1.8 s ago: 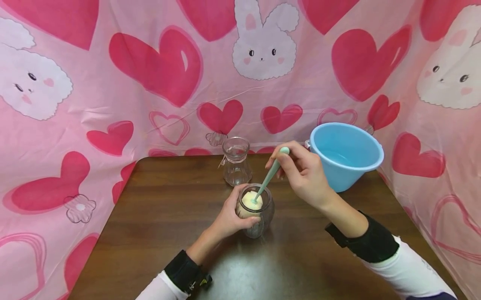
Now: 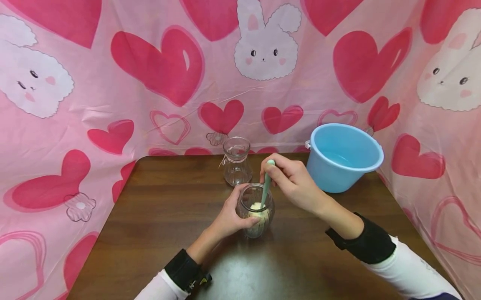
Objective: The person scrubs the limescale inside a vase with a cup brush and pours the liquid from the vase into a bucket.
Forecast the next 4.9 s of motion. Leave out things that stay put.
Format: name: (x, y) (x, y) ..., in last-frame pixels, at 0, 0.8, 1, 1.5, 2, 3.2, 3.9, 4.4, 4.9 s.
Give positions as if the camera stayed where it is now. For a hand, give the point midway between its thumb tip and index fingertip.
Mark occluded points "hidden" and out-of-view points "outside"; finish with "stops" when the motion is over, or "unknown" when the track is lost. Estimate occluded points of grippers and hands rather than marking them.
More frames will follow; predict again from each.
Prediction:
right hand: (259, 174) (255, 187) (257, 184) (255, 189) (253, 186) (256, 178) (259, 181) (266, 174) (254, 187)

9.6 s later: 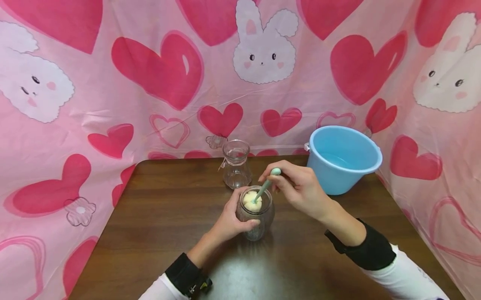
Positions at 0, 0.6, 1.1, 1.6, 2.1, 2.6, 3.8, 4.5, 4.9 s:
green-handled sponge cup brush: (262, 191) (262, 194) (262, 197) (261, 200) (261, 194) (267, 194) (272, 181) (266, 183) (266, 189)
right hand: (261, 182) (262, 184) (263, 184) (261, 185) (259, 174) (262, 175) (274, 162) (269, 162) (268, 169)

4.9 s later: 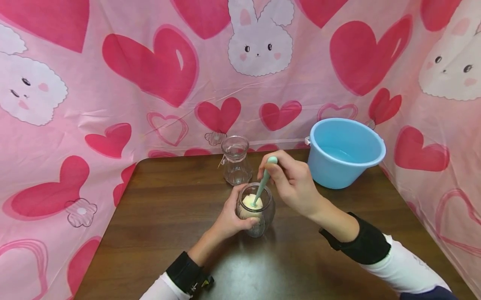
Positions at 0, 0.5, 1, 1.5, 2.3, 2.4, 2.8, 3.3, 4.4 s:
green-handled sponge cup brush: (261, 188) (271, 176) (283, 175) (312, 174) (318, 239) (319, 241) (322, 248) (325, 251) (325, 251)
left hand: (252, 203) (251, 203) (250, 202) (250, 204) (250, 205) (250, 205) (250, 205) (250, 205) (192, 203)
right hand: (263, 167) (277, 157) (315, 141) (353, 144) (305, 197) (305, 201) (309, 210) (305, 200) (251, 205)

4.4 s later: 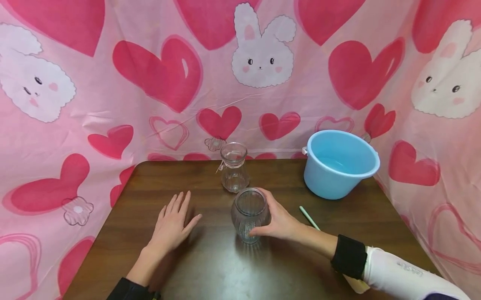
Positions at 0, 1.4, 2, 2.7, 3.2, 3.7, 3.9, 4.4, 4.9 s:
tall ribbed glass vase: (250, 215) (384, 200) (410, 158) (410, 135) (409, 138) (400, 171) (400, 186) (341, 207) (283, 187)
left hand: (190, 206) (201, 210) (200, 212) (201, 214) (200, 214) (201, 210) (202, 209) (205, 212) (209, 214)
right hand: (248, 210) (389, 188) (409, 142) (374, 150) (375, 151) (401, 163) (399, 176) (343, 196) (285, 178)

